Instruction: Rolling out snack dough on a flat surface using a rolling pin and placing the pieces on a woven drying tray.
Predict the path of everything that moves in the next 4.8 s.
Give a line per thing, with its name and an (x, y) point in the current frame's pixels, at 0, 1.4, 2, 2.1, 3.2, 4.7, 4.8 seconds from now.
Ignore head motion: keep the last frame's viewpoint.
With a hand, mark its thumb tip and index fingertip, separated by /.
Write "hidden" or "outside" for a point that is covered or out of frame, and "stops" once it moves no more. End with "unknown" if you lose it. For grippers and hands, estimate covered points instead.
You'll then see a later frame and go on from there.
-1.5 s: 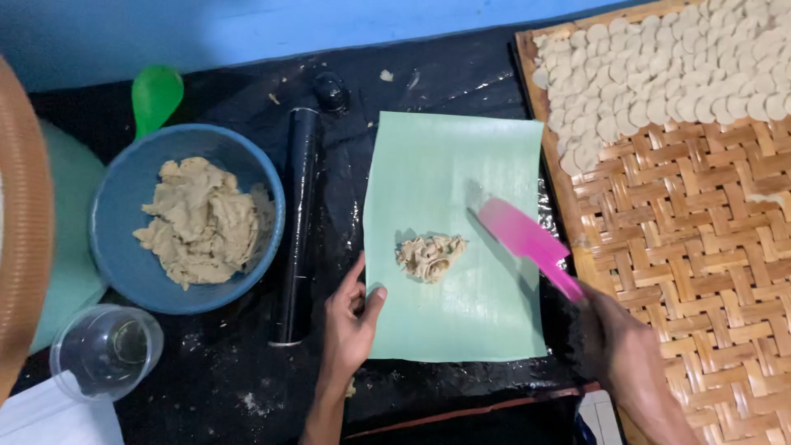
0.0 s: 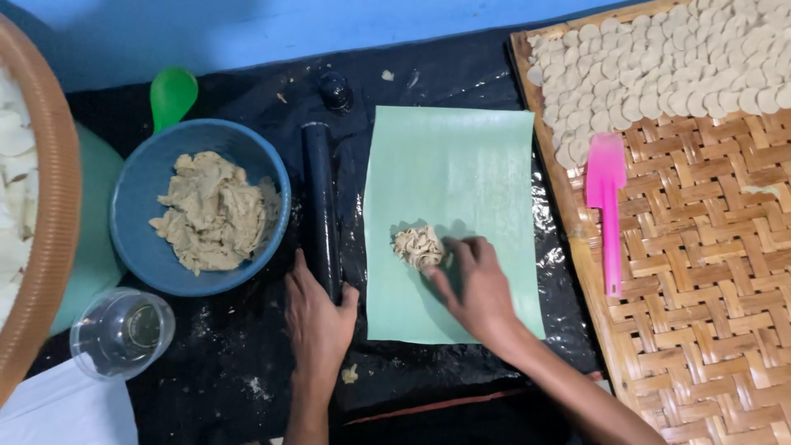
black rolling pin: (323, 235) (424, 243) (437, 231) (439, 227) (443, 260) (440, 196) (440, 194)
beige dough portion: (418, 246) (423, 244) (428, 225) (429, 223) (427, 245) stops
left hand: (350, 287)/(294, 251) (396, 272)/(390, 232) (419, 223)/(394, 186) (420, 200)/(394, 159) (409, 284)/(403, 244) (415, 199)/(398, 174) (411, 220)/(405, 177)
right hand: (432, 272)/(451, 242) (485, 261)/(476, 251) (468, 209)/(473, 166) (467, 191)/(473, 148) (479, 271)/(488, 232) (458, 120)/(459, 99) (466, 118)/(463, 104)

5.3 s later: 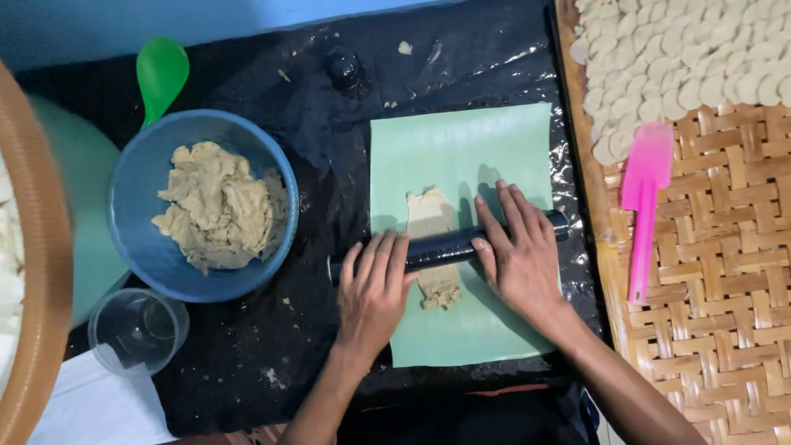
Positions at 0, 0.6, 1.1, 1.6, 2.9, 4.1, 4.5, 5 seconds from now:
black rolling pin: (447, 248) (449, 206) (441, 247) (451, 202) (448, 244) (442, 180) (441, 211) (445, 172)
beige dough portion: (434, 247) (429, 226) (421, 235) (432, 235) (430, 267) (430, 257) (429, 254) (433, 245)
left hand: (415, 273)/(404, 235) (417, 166)/(363, 117) (408, 279)/(396, 243) (416, 175)/(381, 129) (417, 275)/(404, 237) (422, 212)/(405, 175) (407, 240)/(396, 205) (420, 168)/(383, 124)
right hand: (476, 239)/(481, 198) (462, 144)/(491, 89) (468, 232)/(491, 181) (455, 173)/(464, 122) (463, 250)/(467, 217) (462, 78)/(477, 52) (475, 196)/(473, 174) (444, 150)/(457, 97)

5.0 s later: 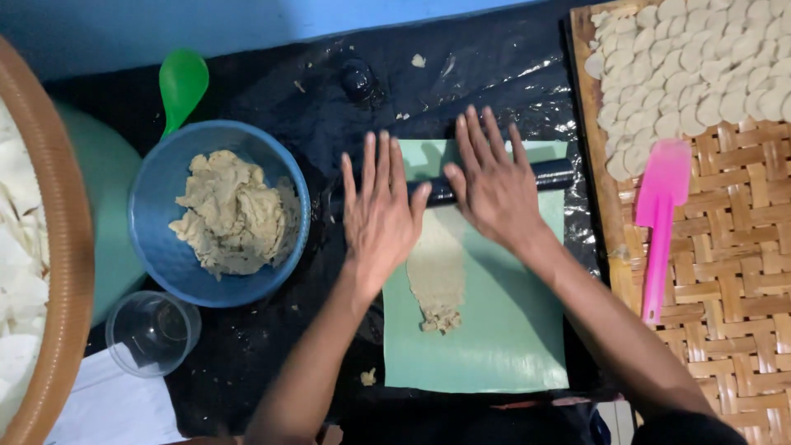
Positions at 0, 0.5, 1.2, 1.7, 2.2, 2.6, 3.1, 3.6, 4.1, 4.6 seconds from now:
black rolling pin: (451, 188) (443, 160) (423, 214) (429, 230) (433, 259) (435, 231) (433, 228) (437, 242) (438, 202) (438, 282)
light green plastic sheet: (475, 265) (475, 265) (462, 181) (465, 171) stops
beige dough portion: (436, 260) (433, 257) (419, 176) (418, 170) (423, 163) (428, 174) (426, 160) (428, 174) (431, 172) (426, 213)
left hand: (426, 184)/(391, 140) (425, 169)/(407, 142) (393, 243)/(383, 206) (411, 249)/(382, 201) (407, 297)/(390, 257) (418, 216)/(388, 165) (416, 237)/(386, 186) (418, 263)/(391, 212) (417, 170)/(394, 126) (421, 301)/(391, 248)
right hand: (450, 167)/(465, 116) (452, 82)/(463, 57) (462, 88)/(445, 57) (465, 191)/(473, 146) (475, 273)/(499, 221) (479, 206)/(502, 162) (479, 232)/(503, 183) (482, 257)/(504, 211) (480, 170)/(516, 118) (457, 313)/(500, 250)

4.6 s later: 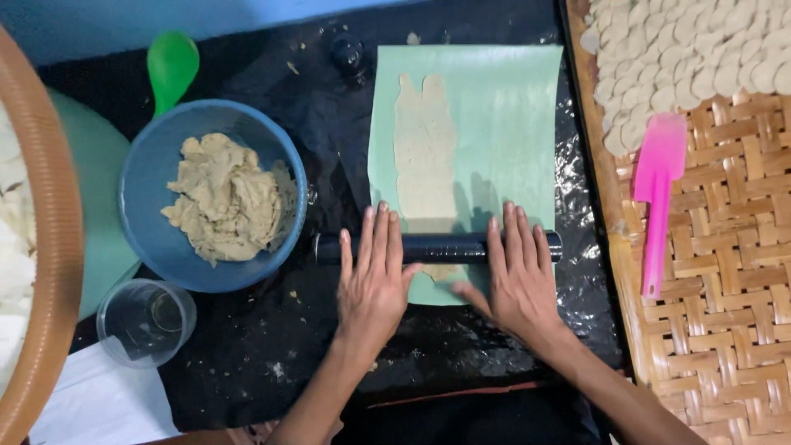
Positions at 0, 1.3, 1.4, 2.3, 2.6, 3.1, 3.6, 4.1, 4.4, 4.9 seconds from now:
black rolling pin: (438, 248) (432, 240) (431, 252) (435, 209) (435, 256) (427, 279) (426, 268) (431, 203) (435, 211) (439, 275)
beige dough portion: (425, 177) (419, 152) (420, 153) (420, 141) (421, 148) (416, 167) (416, 167) (416, 167) (417, 155) (422, 168)
left hand: (422, 268)/(391, 215) (413, 249)/(382, 202) (409, 271)/(385, 226) (413, 185)/(386, 141) (416, 273)/(390, 228) (403, 300)/(384, 257) (410, 288)/(386, 245) (408, 229)/(393, 191) (412, 202)/(379, 158) (402, 304)/(390, 274)
right hand: (457, 280)/(497, 215) (480, 237)/(508, 194) (480, 259)/(506, 215) (480, 178)/(512, 129) (486, 262)/(513, 218) (528, 413)/(515, 403) (510, 295)/(529, 274) (472, 178)/(490, 156) (474, 191)/(496, 143) (482, 308)/(500, 266)

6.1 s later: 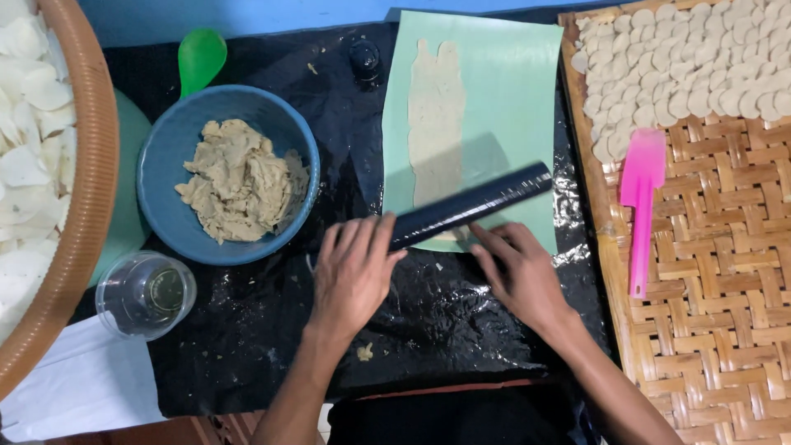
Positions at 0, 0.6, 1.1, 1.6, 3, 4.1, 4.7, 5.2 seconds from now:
pink plastic spatula: (643, 209) (643, 209) (643, 209) (643, 209) (643, 209) (643, 209) (638, 219) (443, 231)
black rolling pin: (433, 220) (451, 212) (455, 202) (450, 172) (427, 222) (471, 213) (356, 212) (296, 216)
light green plastic sheet: (470, 137) (470, 137) (470, 137) (470, 137) (476, 160) (473, 185) stops
beige dough portion: (438, 143) (437, 113) (437, 118) (440, 112) (444, 174) (447, 181) (432, 195) (432, 195)
left hand: (401, 250)/(383, 212) (430, 241)/(407, 195) (432, 206)/(400, 158) (428, 144)/(395, 96) (376, 261)/(363, 218) (449, 216)/(420, 168) (364, 261)/(328, 235) (413, 270)/(391, 237)
right hand: (476, 252)/(475, 230) (475, 232)/(487, 184) (476, 194)/(493, 148) (477, 136)/(488, 97) (533, 292)/(506, 256) (484, 220)/(502, 170) (632, 254)/(652, 252) (456, 288)/(459, 259)

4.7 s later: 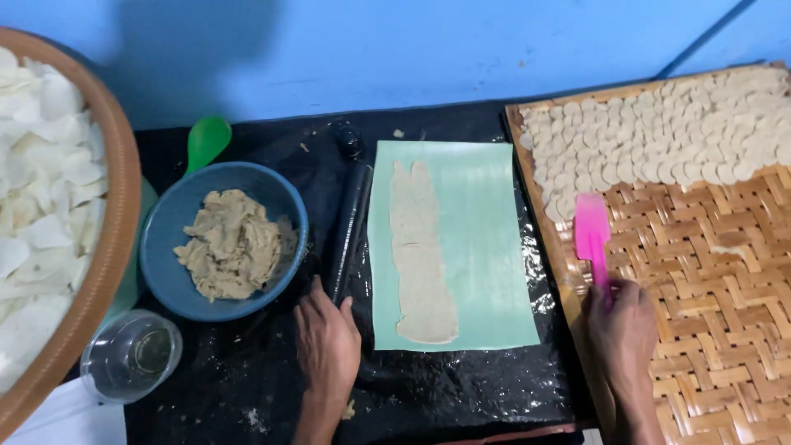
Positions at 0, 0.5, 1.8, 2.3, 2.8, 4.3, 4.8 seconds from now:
pink plastic spatula: (598, 260) (428, 273) (187, 296) (181, 297) (207, 258) (254, 239) (241, 295)
black rolling pin: (345, 251) (297, 250) stops
left hand: (352, 300)/(318, 276) (397, 300)/(377, 273) (184, 273)/(174, 270) (181, 254)/(181, 277) (214, 225)/(214, 241) (274, 208)/(267, 218) (260, 253)/(258, 268)
right hand: (594, 287)/(611, 285) (438, 320)/(439, 293) (285, 231)/(293, 207) (288, 234)/(309, 194) (290, 244)/(314, 193) (293, 243)/(322, 193) (288, 247)/(300, 206)

